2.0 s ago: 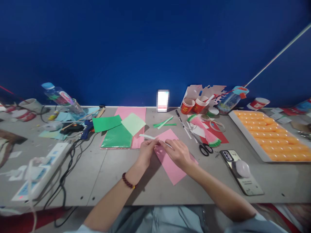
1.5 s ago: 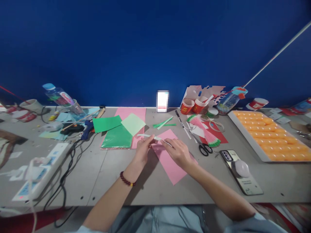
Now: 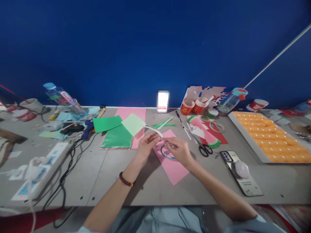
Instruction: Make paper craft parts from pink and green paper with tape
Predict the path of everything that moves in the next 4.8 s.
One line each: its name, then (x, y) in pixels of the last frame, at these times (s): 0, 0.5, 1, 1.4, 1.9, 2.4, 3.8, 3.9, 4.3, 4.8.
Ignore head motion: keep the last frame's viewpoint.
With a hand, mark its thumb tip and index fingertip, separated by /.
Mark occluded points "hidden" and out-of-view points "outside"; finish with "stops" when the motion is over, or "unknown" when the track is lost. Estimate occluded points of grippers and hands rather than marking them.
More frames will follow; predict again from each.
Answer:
light green paper strip: (155, 130) (147, 134) (152, 143) (160, 149) (159, 150) (160, 151) (159, 150) stops
white tape roll: (170, 152) (172, 159) (174, 160) (174, 162) (174, 162) (174, 162) (169, 161) (169, 161) stops
pink paper sheet: (174, 157) (174, 157) (174, 157) (174, 157) (174, 157) (174, 158) (168, 155) (169, 154) (167, 153) (166, 152)
left hand: (160, 138)/(158, 134) (158, 137)/(147, 127) (160, 144)/(161, 144) (164, 147)/(162, 148) (160, 149)/(159, 151) (162, 150)/(161, 153) (160, 149)/(160, 151) (161, 149)/(160, 151) (161, 147)/(160, 150) (161, 146)/(160, 149)
right hand: (167, 143)/(162, 140) (165, 143)/(162, 143) (164, 147)/(161, 146) (164, 148)/(163, 148) (163, 149)/(162, 152) (165, 150)/(161, 155) (164, 148)/(163, 149) (163, 149)/(162, 149) (163, 147)/(162, 148) (163, 145)/(163, 147)

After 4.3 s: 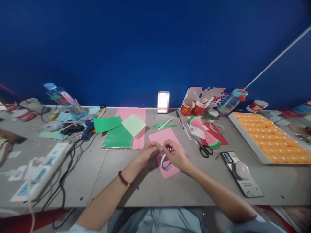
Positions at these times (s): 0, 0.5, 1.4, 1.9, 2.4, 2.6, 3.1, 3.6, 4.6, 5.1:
light green paper strip: (160, 150) (160, 149) (156, 142) (155, 145) (155, 146) (155, 146) (157, 151) (156, 149) (150, 154) (147, 154)
white tape roll: (167, 161) (167, 161) (167, 157) (167, 158) (165, 155) (165, 154) (166, 155) (167, 150) (176, 132) (153, 119)
left hand: (162, 148)/(161, 151) (162, 147)/(161, 150) (157, 140)/(158, 142) (158, 141)/(160, 147) (160, 146)/(157, 154) (165, 152)/(158, 151) (168, 154)/(163, 157) (167, 153)/(163, 156) (149, 136)/(159, 143) (147, 135)/(154, 145)
right hand: (164, 148)/(163, 149) (164, 146)/(163, 147) (168, 146)/(166, 147) (169, 142)/(163, 151) (169, 142)/(162, 150) (170, 140)/(162, 149) (175, 135)/(162, 141) (168, 140)/(172, 149) (175, 123)/(182, 130) (154, 116)/(153, 120)

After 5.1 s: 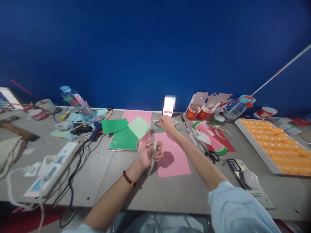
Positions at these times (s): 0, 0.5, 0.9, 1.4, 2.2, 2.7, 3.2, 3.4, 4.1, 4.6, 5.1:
light green paper strip: (154, 157) (155, 155) (161, 153) (163, 145) (164, 144) (173, 137) (171, 144) (170, 146) (166, 143) stops
left hand: (153, 138)/(160, 148) (152, 136)/(162, 156) (164, 144)/(167, 153) (165, 143)/(167, 150) (165, 145)/(169, 149) (165, 145)/(169, 150) (167, 147)/(167, 154) (166, 146)/(165, 152) (162, 143)/(161, 143) (163, 144)/(161, 146) (163, 146)/(164, 147)
right hand: (160, 119)/(158, 124) (158, 137)/(156, 140) (164, 142)/(166, 148) (169, 136)/(166, 141) (169, 139)/(169, 142) (183, 126)/(183, 128) (177, 135)/(172, 131) (169, 146)/(165, 146) (169, 144)/(167, 142) (167, 143)/(165, 144) (167, 144)/(164, 146)

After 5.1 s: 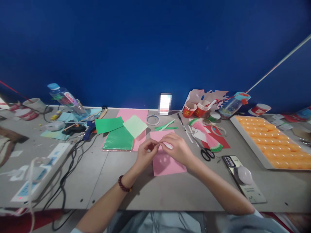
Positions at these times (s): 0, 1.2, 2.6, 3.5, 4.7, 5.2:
light green paper strip: (161, 144) (169, 161) (167, 156) (169, 149) (153, 138) (153, 143)
white tape backing strip: hidden hidden (160, 143) (166, 138) (190, 124) (189, 124)
left hand: (159, 145)/(159, 146) (160, 146)/(159, 149) (158, 145)/(157, 147) (159, 145)/(157, 147) (149, 139)/(146, 140) (149, 140)/(148, 141)
right hand: (162, 143)/(159, 145) (163, 144)/(161, 147) (164, 143)/(162, 145) (169, 132)/(169, 134) (195, 120)/(196, 116) (159, 148)/(155, 154)

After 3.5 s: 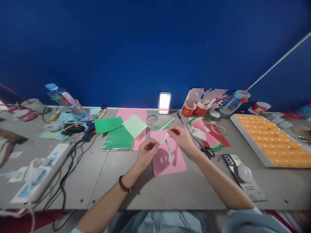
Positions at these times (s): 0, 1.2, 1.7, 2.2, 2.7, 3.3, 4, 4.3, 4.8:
light green paper strip: (169, 148) (152, 138) (153, 143) (159, 142) (165, 148) (170, 148) (172, 150) (172, 153) (170, 154)
white tape backing strip: (165, 137) (190, 123) stops
left hand: (159, 145)/(157, 147) (148, 138)/(146, 140) (148, 140)/(148, 141) (143, 136)/(144, 138) (159, 143)/(158, 137) (161, 146)/(159, 140) (160, 144)/(159, 139) (158, 151)/(159, 143) (154, 150)/(154, 142)
right hand: (169, 131)/(168, 133) (195, 119)/(196, 115) (159, 148)/(154, 154) (164, 146)/(165, 145) (175, 147)/(170, 145) (182, 147)/(177, 144) (181, 152)/(176, 147) (181, 153)/(177, 149) (176, 159)/(176, 155)

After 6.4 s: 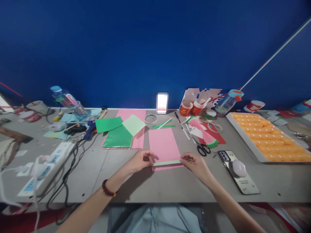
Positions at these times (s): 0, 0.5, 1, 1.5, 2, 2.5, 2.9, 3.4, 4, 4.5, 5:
left hand: (154, 165)/(159, 159) (152, 166)/(157, 161) (151, 167)/(156, 160) (153, 164)/(157, 162) (153, 165)/(157, 163) (151, 167)/(157, 163) (151, 166)/(156, 164) (151, 166)/(155, 165) (150, 165)/(153, 167) (153, 177)/(158, 171) (157, 183)/(160, 172)

